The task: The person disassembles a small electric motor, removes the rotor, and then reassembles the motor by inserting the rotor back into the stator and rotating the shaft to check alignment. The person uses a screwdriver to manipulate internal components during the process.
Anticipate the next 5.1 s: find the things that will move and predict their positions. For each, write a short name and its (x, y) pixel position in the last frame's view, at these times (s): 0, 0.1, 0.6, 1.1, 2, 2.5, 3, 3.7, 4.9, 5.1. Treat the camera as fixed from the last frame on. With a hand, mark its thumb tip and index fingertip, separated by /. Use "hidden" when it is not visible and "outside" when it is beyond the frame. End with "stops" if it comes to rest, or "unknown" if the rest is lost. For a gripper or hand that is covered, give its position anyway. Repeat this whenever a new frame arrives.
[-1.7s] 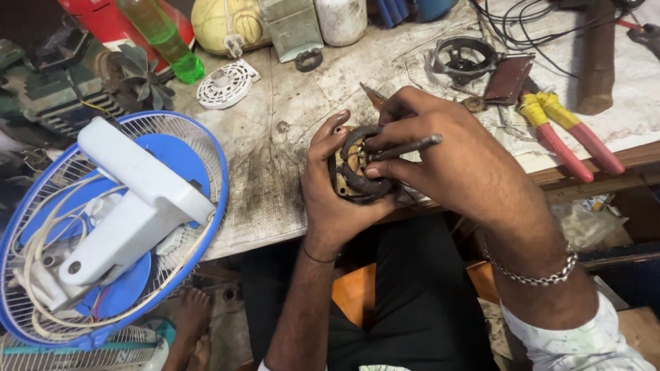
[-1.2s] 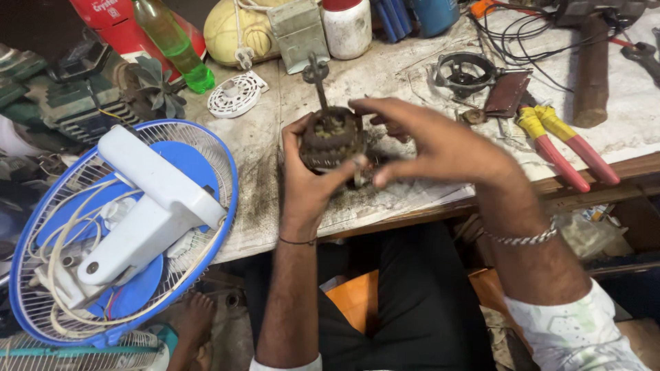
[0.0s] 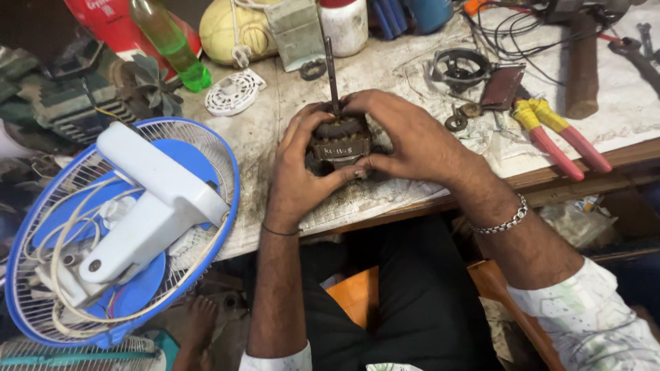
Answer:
small electric motor with shaft: (341, 141) (341, 140) (342, 143) (327, 132) (342, 139) (348, 140) stops
left hand: (361, 171)/(329, 116) (362, 169)/(327, 117) (361, 168)/(332, 122) (343, 154)/(312, 115) (361, 168)/(329, 122) (366, 167)/(328, 97) (366, 167)/(330, 104) stops
right hand: (359, 167)/(350, 106) (363, 168)/(348, 115) (367, 159)/(345, 115) (389, 114)/(378, 73) (378, 45)/(355, 30) (352, 60)/(354, 50) (348, 62)/(341, 59) (362, 48)/(350, 49) (345, 48)/(362, 57) (342, 50)/(356, 55)

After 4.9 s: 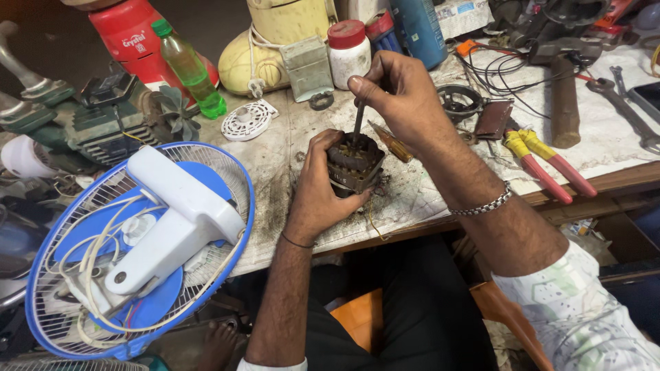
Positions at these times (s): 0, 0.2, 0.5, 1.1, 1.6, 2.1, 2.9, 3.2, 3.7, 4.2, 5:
small electric motor with shaft: (354, 164) (353, 165) (354, 164) (353, 164) (354, 164) (351, 166) (354, 168) (353, 168) (353, 168) (351, 162) (338, 155)
left hand: (370, 191)/(336, 132) (370, 191)/(336, 132) (372, 189)/(336, 133) (368, 190)/(334, 132) (370, 188)/(336, 131) (371, 193)/(326, 131) (370, 193)/(335, 142) (369, 192)/(334, 142) (365, 195)/(331, 140) (356, 185)/(324, 140) (327, 159)/(312, 132)
right hand: (352, 83)/(367, 90) (350, 84)/(362, 89) (363, 92)/(354, 91) (358, 91)/(348, 91) (360, 92)/(349, 90) (346, 102)/(348, 96) (361, 101)/(346, 100) (356, 103)/(349, 100) (356, 105)/(346, 105) (370, 172)/(346, 122) (359, 174)/(343, 125)

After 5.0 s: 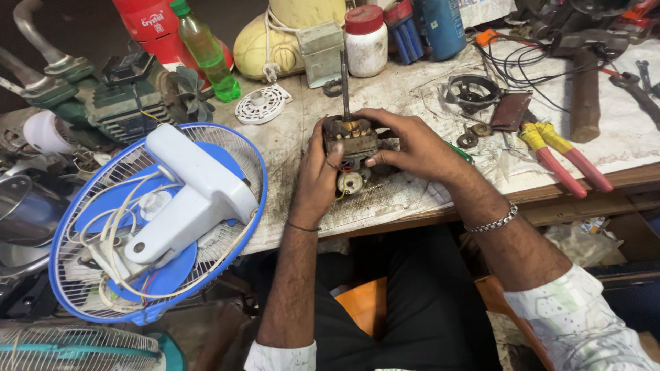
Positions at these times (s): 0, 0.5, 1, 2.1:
small electric motor with shaft: (350, 142) (357, 160) (362, 175) (361, 177)
left hand: (338, 146)/(325, 119) (388, 177)/(337, 135) (394, 193)/(340, 145) (395, 200)/(334, 152)
right hand: (370, 163)/(356, 113) (375, 157)/(358, 132) (374, 177)/(354, 157) (374, 215)/(371, 185)

